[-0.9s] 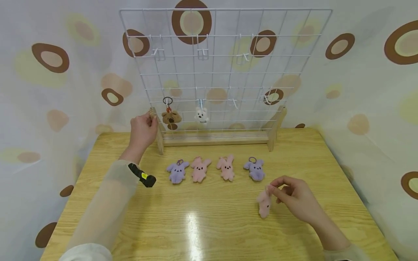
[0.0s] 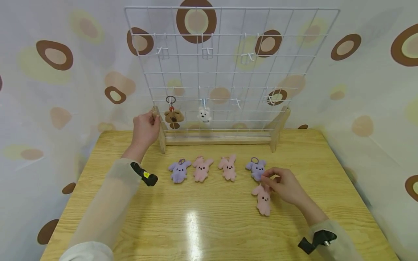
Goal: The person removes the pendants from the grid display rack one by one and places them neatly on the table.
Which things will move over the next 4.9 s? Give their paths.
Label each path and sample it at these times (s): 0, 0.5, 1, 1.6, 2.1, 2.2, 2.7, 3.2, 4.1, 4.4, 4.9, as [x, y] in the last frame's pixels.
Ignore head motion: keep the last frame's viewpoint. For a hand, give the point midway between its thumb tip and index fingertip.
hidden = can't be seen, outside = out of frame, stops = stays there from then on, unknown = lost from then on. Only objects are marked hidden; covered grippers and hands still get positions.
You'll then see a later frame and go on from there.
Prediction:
white bear plush pendant: [204, 115] [204, 115] [204, 115] [204, 115] [204, 115] [204, 115] [199, 115] [203, 118] [210, 131] [214, 138] [223, 151]
right hand: [264, 176] [262, 171] [249, 150] [223, 128] [212, 114] [211, 112] [207, 106] [209, 107] [217, 117] [220, 126] [229, 138]

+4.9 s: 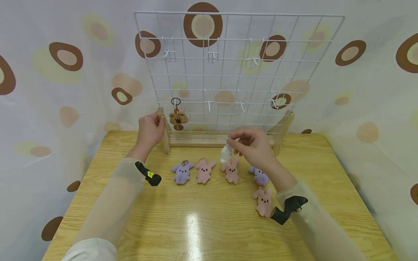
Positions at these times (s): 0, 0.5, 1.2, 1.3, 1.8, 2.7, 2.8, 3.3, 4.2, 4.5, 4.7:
white bear plush pendant: [227, 153] [232, 163] [240, 175] [240, 175] [241, 183] [243, 205] [241, 207] [237, 203] [236, 196] stops
right hand: [232, 140] [240, 151] [248, 163] [248, 164] [247, 171] [246, 191] [243, 192] [238, 185] [239, 175] [237, 168] [236, 160]

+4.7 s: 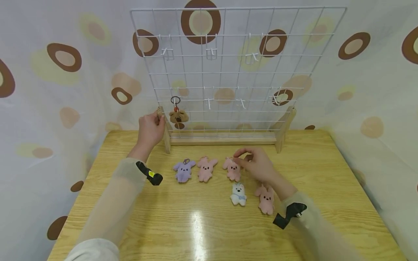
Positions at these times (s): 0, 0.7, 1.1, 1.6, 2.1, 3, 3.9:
right hand: [238, 158] [221, 129] [207, 123] [190, 120] [187, 110] [183, 106] [183, 103]

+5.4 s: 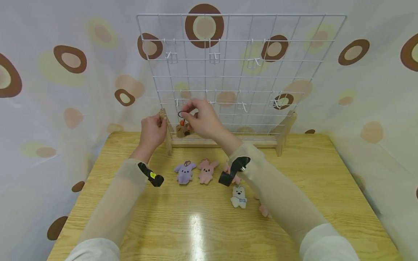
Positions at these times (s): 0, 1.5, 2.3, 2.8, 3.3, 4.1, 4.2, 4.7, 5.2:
brown capybara plush keychain: [184, 130] [215, 158] [216, 179] [213, 189] [206, 211] [201, 208] [201, 208] stops
right hand: [188, 115] [218, 147] [219, 168] [215, 180] [208, 198] [209, 188] [210, 187] [210, 183] [212, 182]

